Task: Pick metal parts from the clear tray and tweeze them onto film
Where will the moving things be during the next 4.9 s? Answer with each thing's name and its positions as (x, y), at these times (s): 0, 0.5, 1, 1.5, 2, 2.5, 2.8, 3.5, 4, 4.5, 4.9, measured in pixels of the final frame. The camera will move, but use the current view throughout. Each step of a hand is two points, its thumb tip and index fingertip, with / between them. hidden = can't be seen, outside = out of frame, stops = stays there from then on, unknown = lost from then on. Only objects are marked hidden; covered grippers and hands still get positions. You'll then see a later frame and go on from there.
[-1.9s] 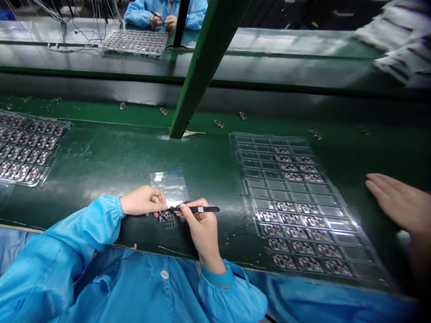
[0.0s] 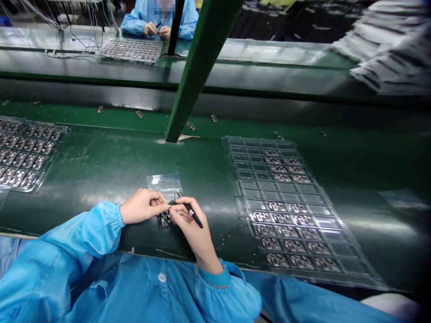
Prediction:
black tweezers: (191, 211) (188, 213) (181, 207) (185, 208) (221, 220) (209, 224) (210, 226) (217, 226) (214, 222) (186, 219) (185, 217)
small metal part: (166, 214) (169, 213) (177, 217) (172, 206) (142, 112) stops
small metal part: hidden hidden hidden hidden hidden hidden hidden hidden (191, 214) (165, 215) (161, 214)
left hand: (168, 207)/(167, 210) (167, 208)/(164, 212) (173, 211)/(166, 215) (169, 197)/(161, 200) (133, 128)/(133, 127) (255, 189)/(255, 192) (282, 204)/(279, 202) (299, 180)/(289, 184) (204, 204)/(200, 205) (168, 208)/(169, 209) (162, 206)/(163, 209)
right hand: (171, 209)/(176, 204) (170, 213)/(173, 204) (170, 216)/(171, 202) (173, 207)/(174, 200) (217, 211)/(207, 206) (198, 217)/(191, 212) (198, 217)/(195, 228) (209, 216)/(198, 206) (193, 218)/(198, 205) (166, 218)/(172, 209) (166, 214)/(173, 207)

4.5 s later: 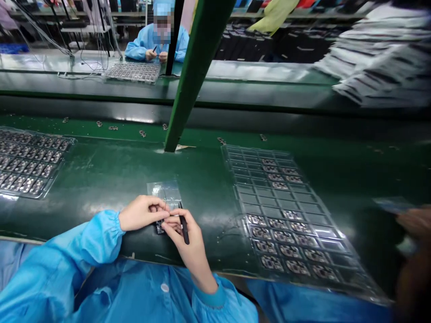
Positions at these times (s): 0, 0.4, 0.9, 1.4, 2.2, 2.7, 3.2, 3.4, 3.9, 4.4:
black tweezers: (183, 223) (182, 222) (191, 223) (182, 214) (180, 215) (189, 217) stops
small metal part: (164, 220) (160, 219) (157, 215) (154, 220) (153, 221) (158, 219) stops
left hand: (167, 213)/(168, 214) (161, 211)/(163, 214) (159, 207)/(157, 212) (158, 215)/(153, 219) (157, 214)/(153, 218) (162, 212)/(157, 217) stops
right hand: (165, 222)/(171, 214) (165, 219)/(171, 213) (181, 215)/(179, 208) (168, 211)/(171, 215) (166, 210)/(174, 217) (176, 209)/(182, 215) stops

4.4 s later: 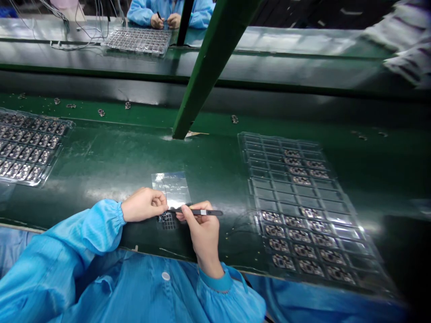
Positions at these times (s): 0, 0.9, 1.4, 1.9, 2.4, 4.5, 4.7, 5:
black tweezers: (198, 212) (189, 214) (193, 220) (191, 214) (188, 209) hidden hidden (192, 205)
small metal part: (164, 214) (168, 216) (163, 223) (157, 178) hidden hidden hidden hidden
left hand: (166, 207)/(163, 210) (168, 209)/(170, 212) (167, 211)/(171, 211) (158, 169)/(157, 171) (161, 109)/(160, 102) (279, 213)/(274, 214) (291, 216)/(285, 217) (271, 200)/(275, 205)
right hand: (182, 204)/(190, 210) (173, 212)/(176, 205) (172, 213)/(176, 206) unknown

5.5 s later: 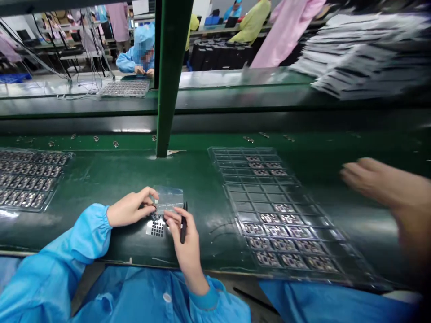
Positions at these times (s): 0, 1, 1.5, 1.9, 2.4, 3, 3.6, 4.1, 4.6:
black tweezers: (184, 222) (178, 218) (178, 219) (178, 218) (178, 220) (190, 225) (186, 224) (187, 224) (194, 226)
small metal part: (156, 214) (158, 217) (158, 217) (158, 219) (158, 220) (157, 224) (158, 224) (158, 224) (159, 229)
left hand: (155, 206)/(158, 201) (162, 211)/(161, 214) (162, 211)/(162, 213) (162, 211)/(163, 214) (160, 212)/(157, 218) (162, 224)/(157, 228) (162, 223)/(156, 227) (162, 223)/(157, 227) (164, 222)/(160, 225)
right hand: (168, 218)/(171, 210) (160, 220)/(168, 210) (160, 221)/(167, 211) (162, 218)/(167, 211) (163, 216)/(168, 211) (177, 217)/(177, 219) (174, 217)/(179, 225) (175, 216)/(180, 225) (181, 218)/(184, 225)

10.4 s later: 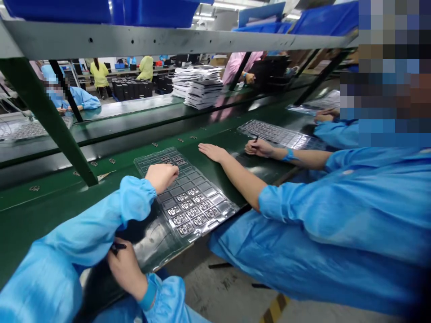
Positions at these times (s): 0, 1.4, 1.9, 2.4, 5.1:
black tweezers: (117, 246) hidden hidden (113, 250) (118, 235)
left hand: (175, 176)/(175, 178) (100, 256)/(101, 252) (97, 255)/(99, 250) (94, 253)/(98, 247) unknown

